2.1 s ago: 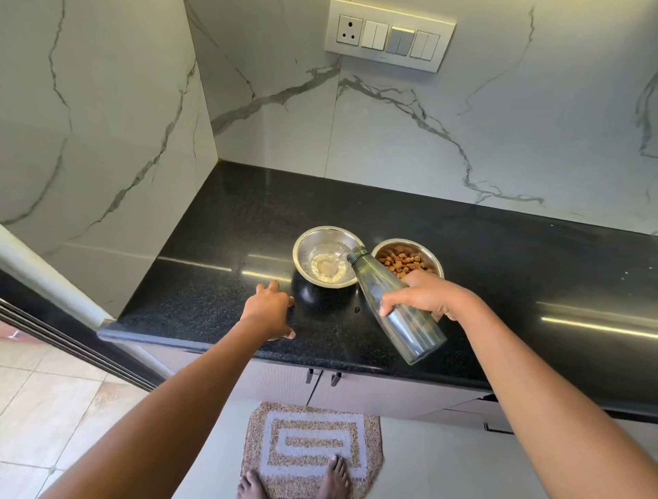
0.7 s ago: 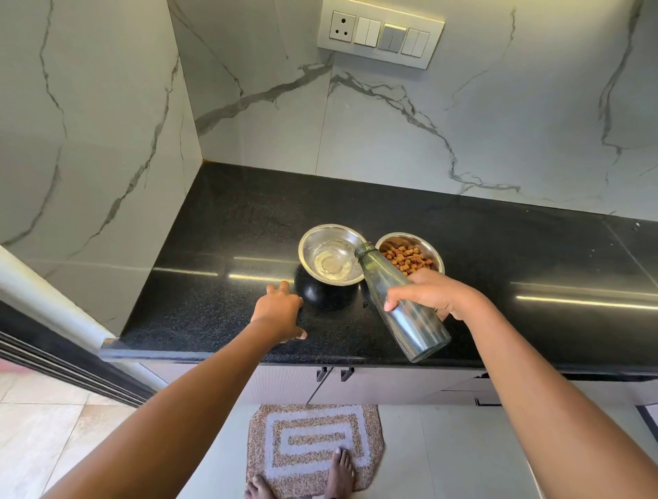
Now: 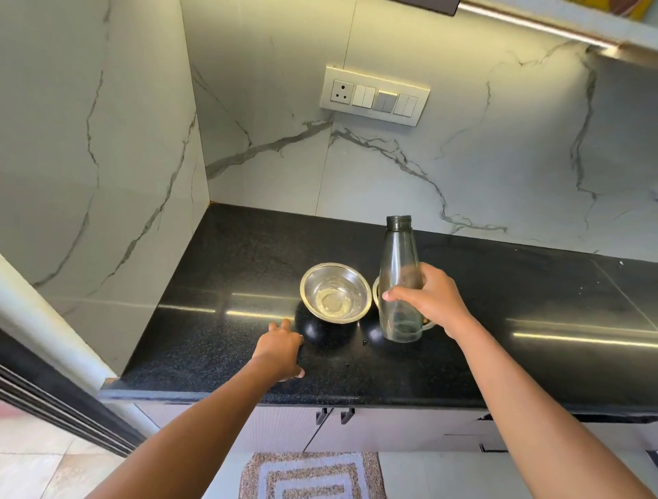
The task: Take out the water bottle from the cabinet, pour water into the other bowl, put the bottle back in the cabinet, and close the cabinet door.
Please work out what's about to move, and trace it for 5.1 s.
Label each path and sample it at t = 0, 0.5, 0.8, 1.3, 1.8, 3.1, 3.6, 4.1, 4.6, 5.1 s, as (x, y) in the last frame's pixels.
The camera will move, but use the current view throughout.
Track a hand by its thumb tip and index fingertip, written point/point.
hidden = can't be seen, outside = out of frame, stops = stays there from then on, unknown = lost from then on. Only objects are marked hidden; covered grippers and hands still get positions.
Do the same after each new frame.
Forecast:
translucent green water bottle: (400, 281) (451, 194) (557, 47) outside outside outside outside outside outside hidden
left hand: (303, 373)/(296, 343) (375, 210)/(373, 207) (530, 38)/(539, 15) outside outside (593, 94)/(608, 30) outside outside outside outside
right hand: (386, 296)/(396, 276) (426, 213)/(446, 187) (518, 74)/(549, 51) outside outside outside outside outside unknown

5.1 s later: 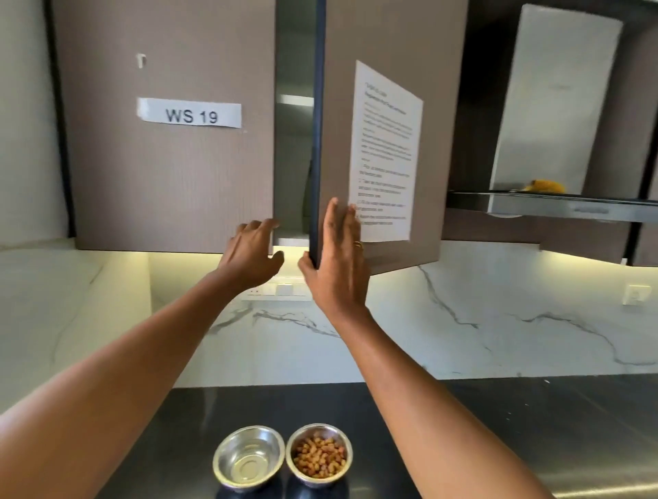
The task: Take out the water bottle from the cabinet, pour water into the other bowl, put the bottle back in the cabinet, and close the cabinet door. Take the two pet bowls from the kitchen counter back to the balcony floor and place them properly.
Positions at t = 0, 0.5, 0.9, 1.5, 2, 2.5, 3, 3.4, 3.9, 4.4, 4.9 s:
brown cabinet door with instruction sheet: (389, 123) (373, 140) (372, 162) (374, 168) (364, 247) stops
steel water bowl: (249, 458) (249, 458) (249, 458) (249, 458) (249, 458) (249, 458) (249, 458) (248, 460) (244, 461) (216, 466) outside
steel bowl of kibble: (319, 455) (319, 455) (319, 455) (319, 455) (319, 455) (319, 455) (319, 453) (319, 452) (315, 442) (293, 438) (229, 482)
left hand: (282, 253)/(275, 222) (245, 247)/(260, 216) (233, 261)/(257, 227) (234, 265)/(257, 228) (227, 387)/(235, 361) (214, 469)/(203, 467) (226, 474)/(233, 487) (224, 481)/(235, 491) (222, 482)/(230, 488) (189, 496)/outside outside
right hand: (304, 255)/(338, 204) (271, 249)/(298, 206) (278, 259)/(288, 214) (286, 258)/(287, 220) (298, 373)/(301, 348) (343, 442)/(352, 431) (347, 457)/(344, 466) (346, 455)/(343, 464) (341, 442)/(337, 453) (321, 435)/(317, 448) (264, 474)/(261, 491)

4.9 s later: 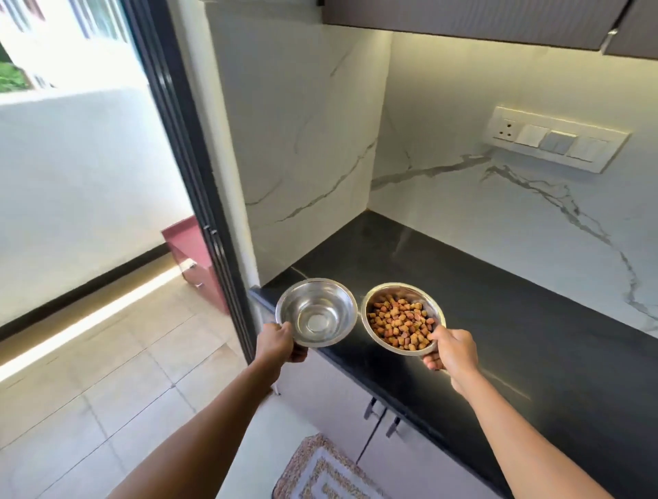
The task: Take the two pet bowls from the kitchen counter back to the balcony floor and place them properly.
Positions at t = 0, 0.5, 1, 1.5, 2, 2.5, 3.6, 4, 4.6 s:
steel water bowl: (317, 313) (157, 358) outside outside outside outside (61, 305) (83, 328) (90, 336)
steel bowl of kibble: (403, 320) (273, 341) (144, 330) (76, 289) (47, 256) (44, 240) (113, 287) (125, 309) (132, 318)
left hand: (286, 329)/(296, 338) (132, 389)/(149, 399) outside outside outside outside (49, 322)/(56, 319) (74, 343)/(80, 342) (83, 351)/(87, 348)
right hand: (438, 337)/(430, 348) (305, 352)/(296, 363) (175, 330)/(165, 340) (99, 282)/(94, 292) (67, 248)/(64, 256) (62, 238)/(54, 243) (125, 289)/(120, 291) (135, 310)/(131, 312) (141, 318)/(139, 320)

